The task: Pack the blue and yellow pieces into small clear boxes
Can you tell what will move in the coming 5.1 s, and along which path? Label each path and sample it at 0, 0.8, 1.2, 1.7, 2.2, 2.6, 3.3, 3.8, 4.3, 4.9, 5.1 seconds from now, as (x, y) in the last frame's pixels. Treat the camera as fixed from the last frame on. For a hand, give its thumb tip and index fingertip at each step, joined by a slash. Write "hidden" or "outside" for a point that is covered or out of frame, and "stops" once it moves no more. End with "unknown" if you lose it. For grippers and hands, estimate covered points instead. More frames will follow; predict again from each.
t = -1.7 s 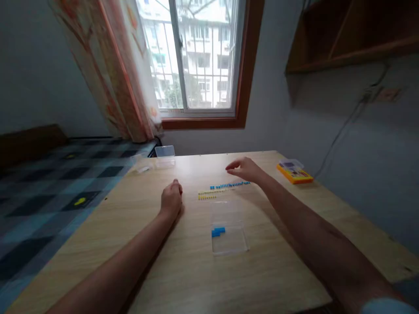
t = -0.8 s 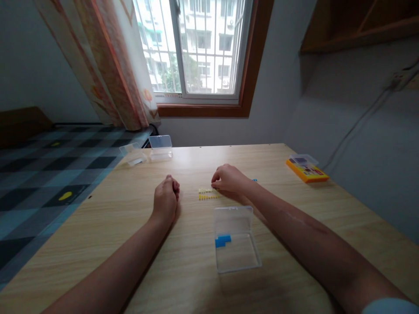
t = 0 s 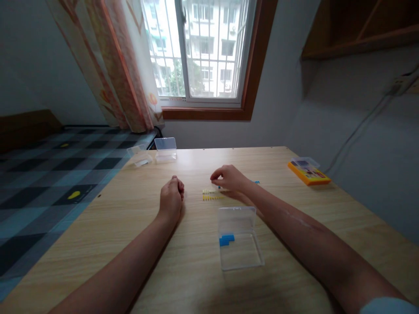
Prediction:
small blue pieces: hidden hidden hidden (238, 249) (231, 241) stops
small blue pieces: (219, 188) (219, 188) (219, 188) (219, 188) (219, 188) (219, 188) (219, 188) (219, 188) (220, 186) (239, 245) (237, 242)
left hand: (177, 174)/(180, 188) (221, 226)/(215, 232) (232, 272)/(231, 234) (228, 268)/(230, 231) stops
right hand: (214, 180)/(211, 181) (252, 254)/(257, 263) (249, 251)/(250, 258) (247, 252)/(253, 260) (240, 246)/(241, 250) (240, 245)/(237, 247) (253, 192)/(249, 191) (223, 183)/(223, 184) (221, 181)/(221, 182) (246, 244)/(242, 250) (244, 240)/(246, 248)

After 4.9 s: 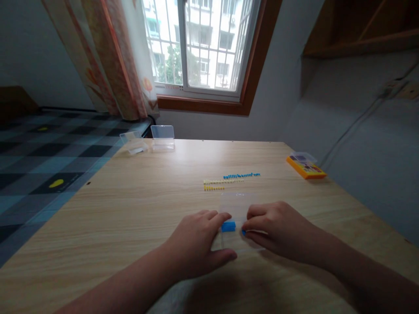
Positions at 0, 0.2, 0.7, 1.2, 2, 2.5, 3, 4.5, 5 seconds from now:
small blue pieces: (244, 233) (241, 231) (239, 228) (236, 224) stops
right hand: (249, 233)/(246, 239) (246, 230)/(248, 237) (247, 233)/(246, 239) (245, 228)/(243, 235) (256, 222)/(251, 225) (263, 150)/(258, 152) (232, 170)/(229, 171) (233, 169)/(230, 169) (233, 177)/(229, 174)

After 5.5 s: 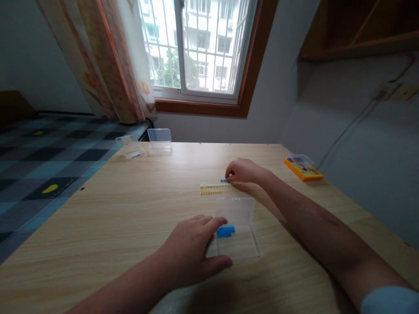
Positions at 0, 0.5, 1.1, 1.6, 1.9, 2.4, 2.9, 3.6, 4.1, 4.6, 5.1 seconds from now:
small blue pieces: (227, 181) (256, 161) (248, 205) (242, 244) (241, 245) (241, 245) (241, 245) (241, 245) (241, 245) (242, 246) (235, 235)
right hand: (229, 180)/(227, 180) (258, 160)/(255, 161) (249, 240)/(254, 246) (252, 245)/(255, 249) (246, 244)/(251, 250) (244, 238)/(240, 241) (243, 240)/(238, 242) (242, 241)/(238, 243) (241, 241)/(236, 243) (258, 250)/(245, 254) (246, 242)/(237, 244)

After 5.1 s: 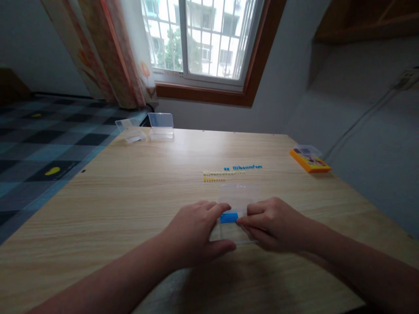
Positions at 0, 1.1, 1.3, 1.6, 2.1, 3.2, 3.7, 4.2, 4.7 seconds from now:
small blue pieces: (227, 169) (227, 169) (227, 169) (227, 169) (224, 169) (243, 230) stops
right hand: (248, 228)/(239, 230) (250, 165)/(246, 166) (237, 164)/(235, 166) (231, 167)/(229, 168) (227, 169)/(225, 170) (250, 231)/(246, 236) (255, 230)/(256, 240) (246, 219)/(240, 224) (246, 219)/(240, 223)

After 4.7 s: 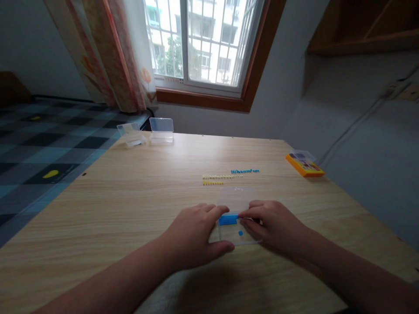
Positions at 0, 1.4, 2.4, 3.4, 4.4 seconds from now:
small blue pieces: (241, 233) (243, 226) (239, 217) stops
right hand: (245, 222)/(238, 225) (251, 230)/(254, 240) (251, 223)/(247, 229) (236, 170)/(234, 170) (236, 166)/(235, 167)

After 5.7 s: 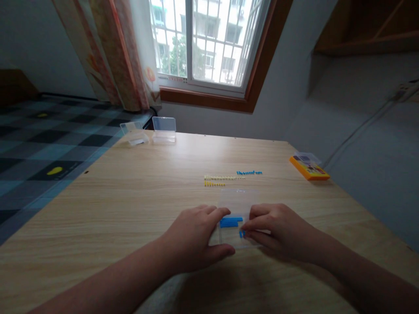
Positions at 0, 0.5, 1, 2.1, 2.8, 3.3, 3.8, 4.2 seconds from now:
small blue pieces: (242, 234) (240, 225) (240, 224) (240, 224) (245, 229) (243, 227) (241, 224) (240, 224)
right hand: (248, 235)/(244, 240) (248, 230)/(244, 235) (246, 228)/(246, 235) (247, 228)/(248, 235) (255, 227)/(251, 236) (253, 228)/(248, 234) (248, 228)/(245, 234) (249, 227)/(246, 235)

